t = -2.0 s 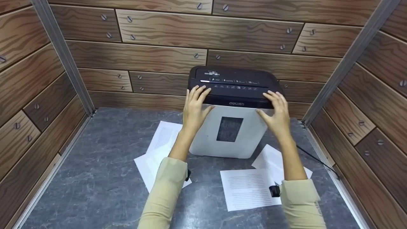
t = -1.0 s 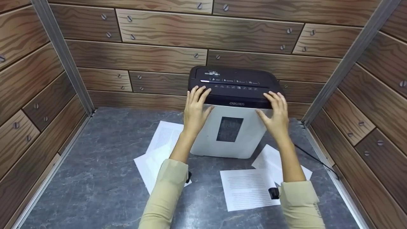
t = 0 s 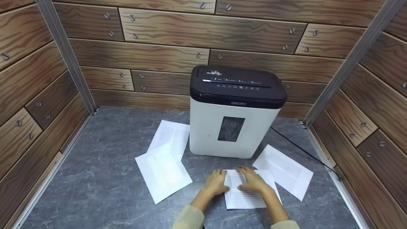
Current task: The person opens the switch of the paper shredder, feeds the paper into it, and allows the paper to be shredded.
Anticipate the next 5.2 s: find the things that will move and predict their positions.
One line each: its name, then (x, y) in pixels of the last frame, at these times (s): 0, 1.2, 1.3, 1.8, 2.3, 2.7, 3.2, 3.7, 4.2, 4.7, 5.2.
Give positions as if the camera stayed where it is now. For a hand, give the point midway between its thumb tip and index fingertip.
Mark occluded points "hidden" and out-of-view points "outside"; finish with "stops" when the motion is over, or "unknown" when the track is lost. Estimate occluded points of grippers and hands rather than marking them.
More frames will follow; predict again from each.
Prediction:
printed white paper sheet: (249, 194) (265, 206) (260, 203) (240, 192) (238, 190) (235, 181) (234, 161) (233, 158) (233, 155) (236, 147) (240, 137)
left hand: (233, 179) (244, 192) (238, 188) (225, 176) (226, 169) (224, 159) (215, 151) (219, 155) (218, 153) (219, 146) (219, 138)
right hand: (243, 179) (246, 178) (246, 178) (238, 175) (239, 170) (247, 164) (259, 157) (258, 157) (259, 156) (263, 150) (269, 141)

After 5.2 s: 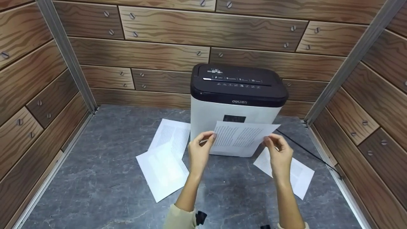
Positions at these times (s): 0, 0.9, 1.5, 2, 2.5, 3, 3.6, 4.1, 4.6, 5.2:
printed white paper sheet: (241, 136) (254, 119) (264, 95) (258, 88) (255, 84) (253, 86) (251, 84) (246, 85) (243, 83) (241, 79)
left hand: (220, 137) (227, 114) (231, 92) (228, 87) (227, 84) (226, 83) (225, 84) (225, 87) (225, 87) (222, 97)
right hand: (270, 139) (286, 120) (296, 95) (287, 88) (280, 86) (279, 85) (276, 86) (272, 91) (271, 91) (274, 100)

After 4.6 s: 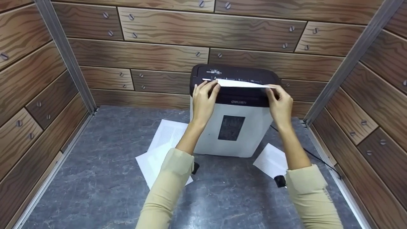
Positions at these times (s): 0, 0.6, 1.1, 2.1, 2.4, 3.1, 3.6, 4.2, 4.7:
left hand: (224, 88) (221, 97) stops
right hand: (270, 91) (273, 100) (272, 101) unknown

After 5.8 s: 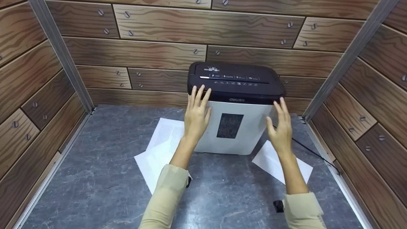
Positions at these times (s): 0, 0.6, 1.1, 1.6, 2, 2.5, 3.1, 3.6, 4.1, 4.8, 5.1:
printed white paper sheet: (275, 164) (278, 170) (250, 185) (239, 189) (238, 190) (233, 182) (230, 156) (232, 148) (239, 133) (250, 102) (253, 86)
left hand: (216, 102) (220, 148) (225, 176) (221, 178) (218, 177) (216, 165) (214, 150) (215, 143) (217, 130) (227, 94) (225, 84)
right hand: (274, 115) (259, 174) (235, 188) (241, 176) (246, 174) (252, 166) (257, 153) (260, 149) (269, 134) (290, 97) (292, 83)

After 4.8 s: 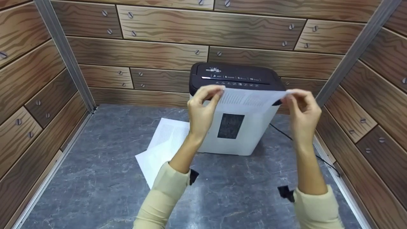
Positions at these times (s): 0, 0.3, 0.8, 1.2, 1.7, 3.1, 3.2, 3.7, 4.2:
printed white paper sheet: (251, 101) (255, 85) (253, 82) (250, 82) (243, 85) (240, 73) stops
left hand: (228, 94) (226, 84) (223, 84) (223, 84) (222, 86) (216, 96) stops
right hand: (291, 97) (292, 84) (281, 85) (278, 84) (273, 90) (275, 102) stops

